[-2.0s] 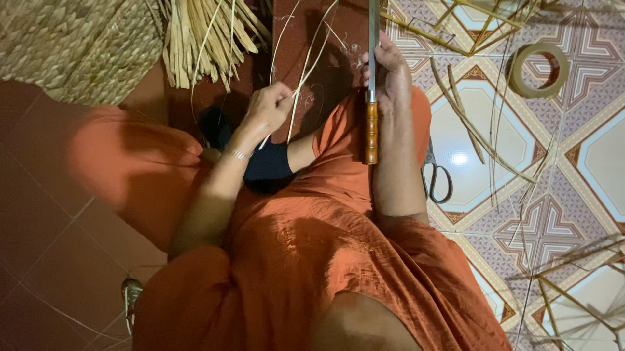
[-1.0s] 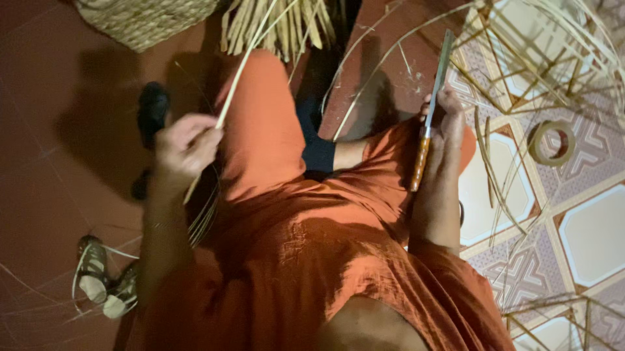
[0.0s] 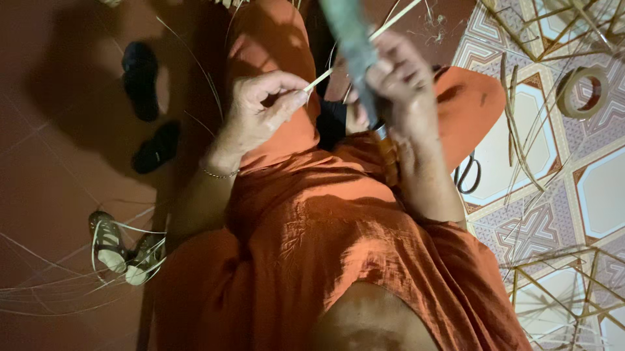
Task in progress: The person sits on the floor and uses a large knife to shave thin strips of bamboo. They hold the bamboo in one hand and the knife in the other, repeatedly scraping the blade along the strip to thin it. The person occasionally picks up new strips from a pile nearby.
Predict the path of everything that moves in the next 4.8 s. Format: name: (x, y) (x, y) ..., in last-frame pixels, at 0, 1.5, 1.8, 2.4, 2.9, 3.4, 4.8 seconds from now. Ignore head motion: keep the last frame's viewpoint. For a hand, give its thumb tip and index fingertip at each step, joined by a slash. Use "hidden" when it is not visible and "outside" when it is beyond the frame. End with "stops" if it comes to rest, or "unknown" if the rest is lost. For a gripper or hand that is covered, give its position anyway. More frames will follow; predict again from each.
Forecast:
cleaver knife with wooden handle: (362, 83) (344, 81) (365, 68) (408, 55) (324, 100) (308, 117) (346, 73)
thin pale bamboo strip: (337, 66) (325, 92) (339, 80) (338, 73) (330, 59) (332, 77) (331, 88)
left hand: (301, 94)/(306, 91) (270, 136)/(272, 132) (257, 141)/(263, 137) (233, 142)/(238, 138) (276, 115)/(281, 113) (295, 111)/(296, 119) (286, 125)/(289, 126)
right hand: (368, 68)/(363, 38) (363, 76)/(366, 60) (384, 63)/(390, 47) (420, 31)/(430, 18) (337, 100)/(329, 65) (313, 114)/(304, 100) (357, 71)/(357, 65)

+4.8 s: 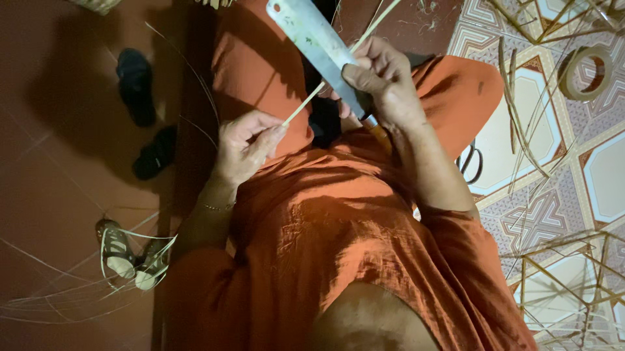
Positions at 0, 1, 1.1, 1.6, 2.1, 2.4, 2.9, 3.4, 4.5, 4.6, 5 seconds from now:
cleaver knife with wooden handle: (337, 70) (341, 68) (338, 69) (319, 86) (326, 92) (341, 76) (368, 57) (391, 49) (356, 62) (365, 57) (392, 50)
thin pale bamboo strip: (322, 86) (323, 87) (320, 88) (344, 62) (345, 69) (323, 93) (338, 77) (337, 77) (377, 42) (345, 69) (349, 64)
left hand: (279, 126)/(282, 127) (268, 140)/(271, 140) (269, 138)/(271, 137) (295, 112)/(294, 113) (296, 122)/(301, 113) (280, 133)/(284, 125) (254, 144)/(258, 141) (242, 149)/(245, 144) (291, 109)/(293, 106) (284, 114)/(285, 110) (254, 131)/(255, 129)
right hand: (348, 67)/(348, 61) (354, 67)/(359, 53) (349, 68)/(353, 58) (337, 85)/(336, 71) (341, 90)/(336, 74) (358, 76)/(359, 59) (382, 59)/(386, 43) (404, 40)/(411, 22) (370, 64)/(376, 48) (378, 59)/(386, 45) (403, 41)/(408, 27)

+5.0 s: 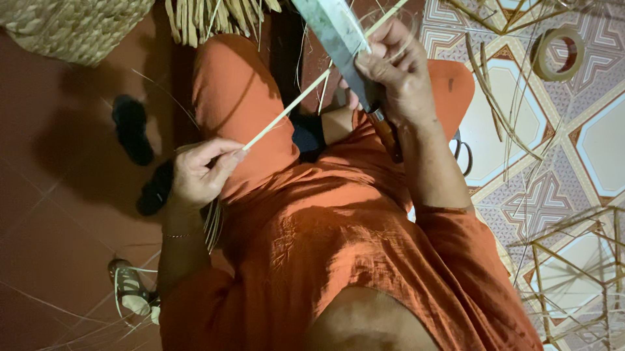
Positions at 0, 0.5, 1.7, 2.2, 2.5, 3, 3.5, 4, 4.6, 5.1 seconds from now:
cleaver knife with wooden handle: (353, 63) (392, 51) (306, 107) (405, 46) (377, 57) (293, 111) (322, 82) (349, 62) (326, 78) (353, 63)
thin pale bamboo strip: (317, 81) (311, 88) (305, 61) (303, 78) (304, 70) (322, 75) (339, 60) (311, 72) (340, 51) (318, 69)
left hand: (238, 152)/(240, 150) (215, 167)/(217, 164) (265, 107)/(266, 119) (224, 122)/(242, 122) (246, 122)/(254, 118) (270, 128)/(275, 125) (253, 133)/(262, 125) (242, 127)/(245, 115) (278, 101)/(274, 102) (246, 121)/(242, 122)
right hand: (362, 54)/(365, 42) (400, 30)/(406, 27) (316, 103)/(302, 72) (412, 18)/(413, 14) (378, 52)/(374, 13) (303, 107)/(293, 95) (336, 78)/(330, 67) (358, 54)/(354, 41) (340, 72)/(340, 40) (361, 55)/(360, 32)

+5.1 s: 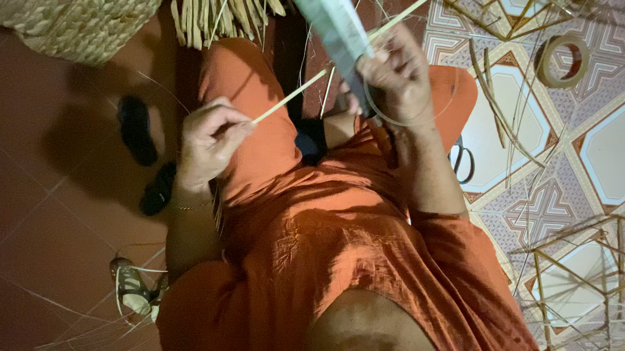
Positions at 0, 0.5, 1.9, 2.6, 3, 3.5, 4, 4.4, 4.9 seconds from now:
cleaver knife with wooden handle: (356, 68) (363, 63) (434, 50) (304, 99) (398, 50) (295, 109) (342, 73) (374, 55) (316, 88)
thin pale bamboo strip: (321, 74) (318, 68) (321, 80) (312, 66) (299, 74) (312, 77) (313, 84) (311, 86) (337, 59)
left hand: (251, 124)/(247, 126) (240, 118)/(239, 110) (216, 134)/(213, 132) (278, 95)/(278, 98) (248, 117)/(253, 108) (274, 113)/(280, 111) (261, 132)/(267, 123) (243, 142)/(250, 137) (283, 109)/(285, 102)
right hand: (364, 61)/(363, 38) (371, 57)/(375, 35) (455, 23)/(455, 16) (312, 97)/(302, 70) (405, 27)/(412, 8) (306, 107)/(301, 94) (352, 68)/(352, 56) (380, 41)/(384, 29) (325, 85)/(324, 74)

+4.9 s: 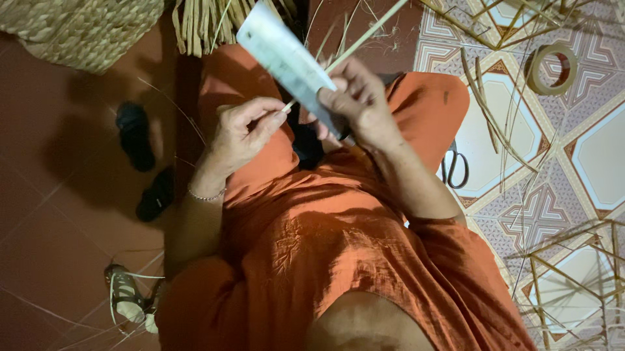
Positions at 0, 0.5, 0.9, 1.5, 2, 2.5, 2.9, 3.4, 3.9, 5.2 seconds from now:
cleaver knife with wooden handle: (314, 93) (347, 72) (361, 65) (297, 107) (358, 71) (379, 59) (406, 45) (335, 88) (303, 105) (343, 87)
thin pale bamboo strip: (335, 64) (319, 87) (315, 86) (325, 73) (315, 89) (304, 91) (286, 95) (265, 49) (305, 62) (250, 45)
left hand: (282, 113)/(284, 107) (263, 133)/(265, 129) (251, 138)/(254, 134) (286, 110)/(290, 108) (254, 138)/(259, 134) (228, 145)/(231, 143) (195, 149)/(200, 147) (248, 87)/(250, 86) (283, 95)/(286, 102) (233, 15)/(237, 17)
right hand: (323, 90)/(323, 79) (356, 65)/(354, 57) (366, 56)/(366, 51) (311, 101)/(306, 94) (359, 63)/(360, 57) (385, 46)/(389, 38) (425, 18)/(427, 18) (344, 89)/(337, 54) (313, 102)/(305, 77) (345, 88)/(331, 48)

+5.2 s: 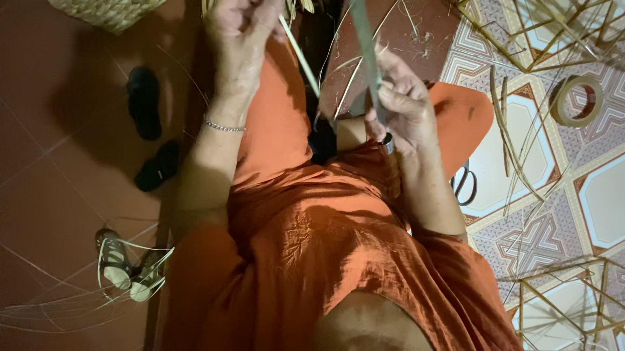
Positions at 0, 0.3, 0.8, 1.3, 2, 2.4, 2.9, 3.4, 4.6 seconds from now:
cleaver knife with wooden handle: (375, 88) (355, 93) (371, 78) (336, 100) (367, 72) (384, 67) (412, 61) (380, 73) (387, 64)
thin pale bamboo strip: (288, 31) (254, 24) (332, 55) (341, 74) (308, 98) (291, 104) (238, 73) (437, 11) hidden
left hand: outside/(279, 1) (288, 27)/(284, 20) (319, 86)/(317, 81) (308, 94)/(308, 95) (270, 124)/(269, 122) (250, 131)/(250, 128) (213, 102)/(214, 99) outside outside
right hand: (378, 89)/(369, 46) (363, 92)/(353, 54) (376, 71)/(368, 47) (341, 93)/(337, 78) (375, 66)/(377, 55) (392, 55)/(392, 34) (416, 31)/(418, 25) (389, 49)/(385, 35) (401, 31)/(406, 5)

